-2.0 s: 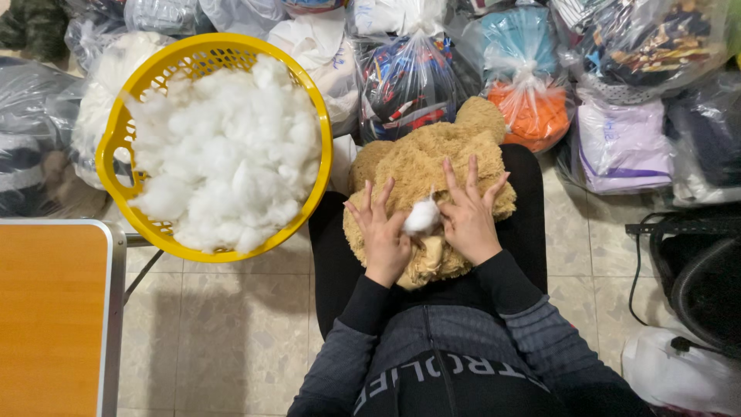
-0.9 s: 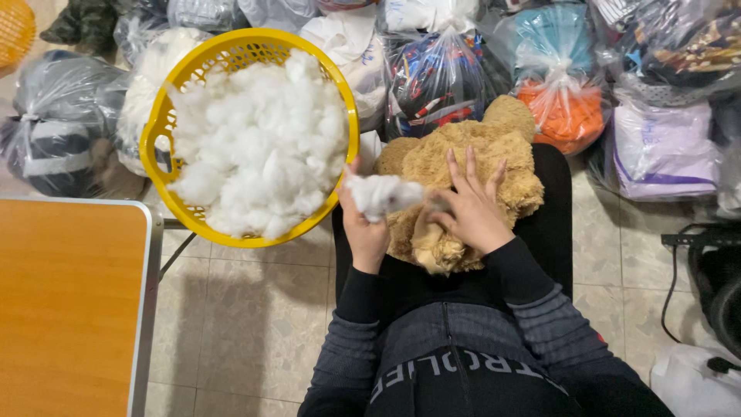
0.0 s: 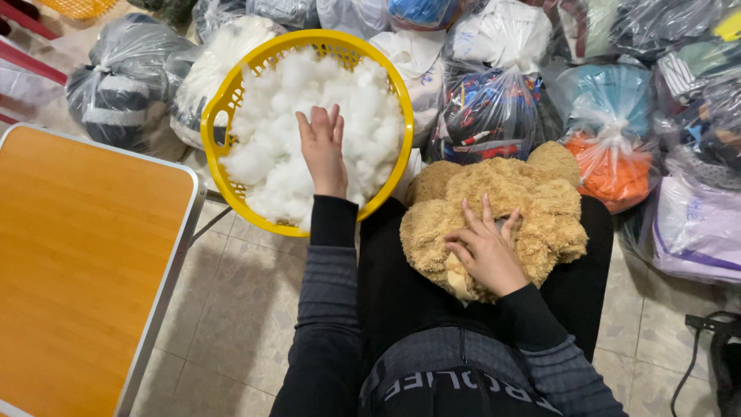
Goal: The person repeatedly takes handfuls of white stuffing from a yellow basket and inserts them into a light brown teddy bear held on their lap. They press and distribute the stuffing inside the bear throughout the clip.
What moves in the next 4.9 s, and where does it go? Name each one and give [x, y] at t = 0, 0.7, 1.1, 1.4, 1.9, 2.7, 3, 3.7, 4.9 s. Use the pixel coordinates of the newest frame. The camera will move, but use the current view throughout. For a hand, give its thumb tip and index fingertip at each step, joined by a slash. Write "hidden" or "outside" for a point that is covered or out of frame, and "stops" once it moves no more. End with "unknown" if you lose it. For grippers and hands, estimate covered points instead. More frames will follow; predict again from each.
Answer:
left hand: [320, 116]/[306, 110] [483, 236]/[484, 226] [480, 253]/[482, 237] [475, 256]/[479, 252] [460, 276]/[460, 271] [473, 258]/[463, 255] [462, 249]/[451, 249] [477, 260]/[469, 253] [445, 254]/[453, 246]
right hand: [447, 248]/[448, 245] [498, 242]/[498, 224] [510, 245]/[516, 239] [496, 245]/[506, 231] [489, 249]/[499, 245] [478, 278]/[482, 262] [486, 289]/[497, 288] [486, 284]/[500, 279] [476, 276]/[479, 261]

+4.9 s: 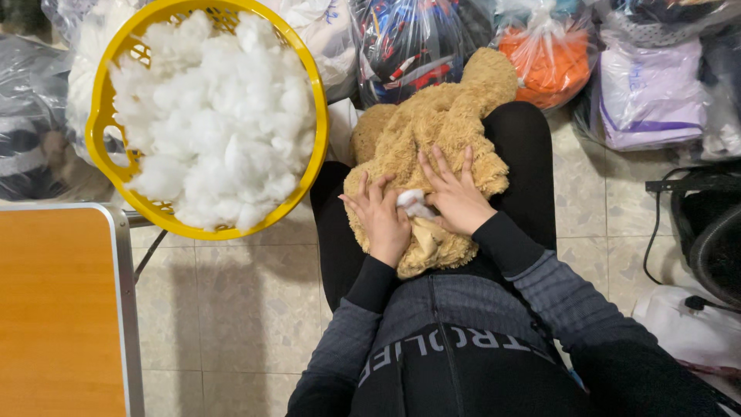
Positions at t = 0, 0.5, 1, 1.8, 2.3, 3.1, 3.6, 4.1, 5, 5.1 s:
white stuffing clump: [412, 204] [410, 204] [425, 198] [457, 144] [433, 181] [373, 174] [290, 156] hidden hidden hidden
left hand: [397, 210]/[403, 199] [398, 208]/[405, 198] [415, 205]/[416, 190] [430, 221]/[408, 193] [421, 196]/[426, 192] [369, 185]/[355, 167] [287, 168]/[280, 161] [223, 164]/[190, 171] [422, 197]/[414, 194] [425, 191]/[423, 188]
right hand: [435, 222]/[434, 206] [417, 221]/[422, 217] [447, 197]/[442, 199] [484, 145]/[474, 142] [452, 187]/[439, 179] [410, 184]/[402, 172] [326, 191]/[321, 153] [392, 169]/[391, 163] [443, 213]/[452, 209] [443, 214]/[453, 214]

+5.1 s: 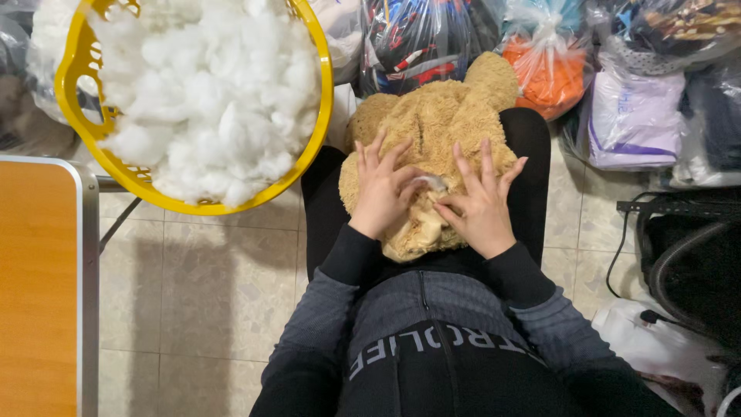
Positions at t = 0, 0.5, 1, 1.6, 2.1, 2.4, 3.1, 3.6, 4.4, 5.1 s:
large white stuffing clump: hidden hidden hidden [425, 188] [427, 184] [416, 177] [422, 172] [425, 177] [426, 169] [429, 172]
left hand: [424, 183]/[422, 179] [428, 207]/[424, 188] [423, 203]/[417, 188] [416, 179]/[413, 182] [414, 187]/[408, 184] [400, 168]/[394, 170] [400, 160]/[392, 141] [407, 167]/[405, 166] [415, 188]/[419, 182] [396, 186]/[409, 179]
right hand: [437, 208]/[447, 208] [424, 241]/[430, 236] [421, 245]/[427, 241] [421, 240]/[427, 238] [428, 219]/[425, 207] [425, 232]/[427, 228] [440, 164]/[443, 156] [433, 157]/[436, 160] [440, 187]/[442, 174] [461, 180]/[453, 169]

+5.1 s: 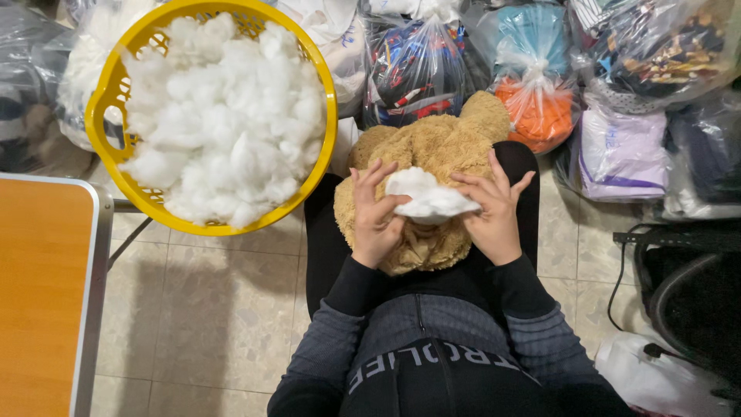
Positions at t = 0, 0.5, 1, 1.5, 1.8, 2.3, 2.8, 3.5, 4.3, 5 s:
large white stuffing clump: [427, 197] [410, 194] [394, 190] [324, 176] [265, 144] hidden hidden hidden hidden hidden
round white stuffing clump: hidden hidden hidden hidden [417, 192] [421, 196] [422, 198] [427, 204] [423, 195] [425, 197]
small white stuffing tuft: hidden hidden hidden hidden hidden hidden hidden hidden [379, 214] [267, 135]
left hand: [396, 210]/[408, 204] [382, 199]/[379, 191] [393, 198]/[392, 181] [325, 181]/[322, 167] [237, 137]/[229, 129] [340, 176]/[328, 155] [416, 225]/[424, 199] [422, 233]/[421, 225] [399, 207]/[396, 202] [276, 126]/[281, 124]
right hand: [458, 205]/[450, 195] [446, 191]/[433, 178] [409, 193]/[407, 161] [414, 207]/[417, 202] [424, 202]/[427, 192] [424, 233]/[428, 185] [434, 219]/[439, 204] [434, 241]/[426, 200] [432, 229]/[442, 210] [431, 230]/[430, 198]

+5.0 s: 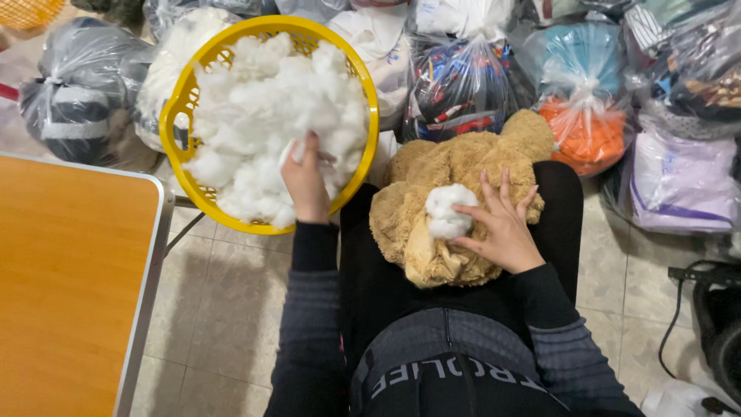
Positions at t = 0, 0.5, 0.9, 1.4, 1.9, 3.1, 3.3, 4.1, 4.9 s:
round white stuffing clump: [449, 211] [451, 212] [448, 213] [452, 220] [452, 231] [426, 192] [403, 191] [308, 48] hidden
left hand: [312, 137]/[316, 135] [311, 121]/[285, 106] [391, 192]/[394, 181] [455, 216]/[446, 179] [435, 223]/[440, 216] [399, 196]/[393, 193] [376, 187]/[372, 181] [302, 84]/[281, 82] [442, 238]/[442, 208]
right hand: [454, 244]/[454, 212] [454, 243]/[455, 212] [443, 248]/[459, 189] [461, 220]/[466, 200] [450, 239]/[454, 212] [468, 236]/[464, 222] [462, 235]/[456, 208] [429, 230]/[427, 207] [457, 255]/[463, 218]

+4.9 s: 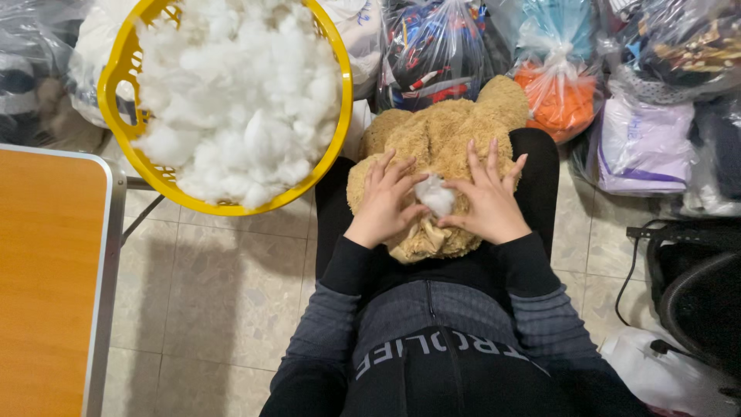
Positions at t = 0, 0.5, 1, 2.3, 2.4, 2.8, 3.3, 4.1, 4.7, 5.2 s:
light brown teddy bear: [439, 171] [435, 170] [436, 171] [458, 170] [458, 172] [456, 177] [452, 165] [445, 164] [446, 168] [440, 186]
wispy white stuffing clump: [434, 195] [439, 194] [447, 190] [356, 136] [356, 125] outside hidden hidden hidden hidden
small white stuffing tuft: hidden hidden hidden hidden hidden hidden hidden [450, 183] [441, 185] [419, 171]
left hand: [425, 209]/[425, 177] [426, 197]/[427, 191] [443, 219]/[429, 168] [367, 150]/[364, 148] [360, 141]/[361, 142] [232, 63]/[218, 68] [391, 163]/[367, 137] [442, 189]/[444, 168] [425, 191]/[434, 190] [417, 187]/[414, 172]
right hand: [439, 226]/[445, 188] [456, 199]/[450, 198] [471, 191]/[462, 192] [438, 203]/[439, 182] [439, 204]/[441, 184] [432, 208]/[435, 188] [425, 202]/[434, 170] [463, 189]/[462, 179] [464, 189]/[461, 189] [436, 172]/[435, 166]

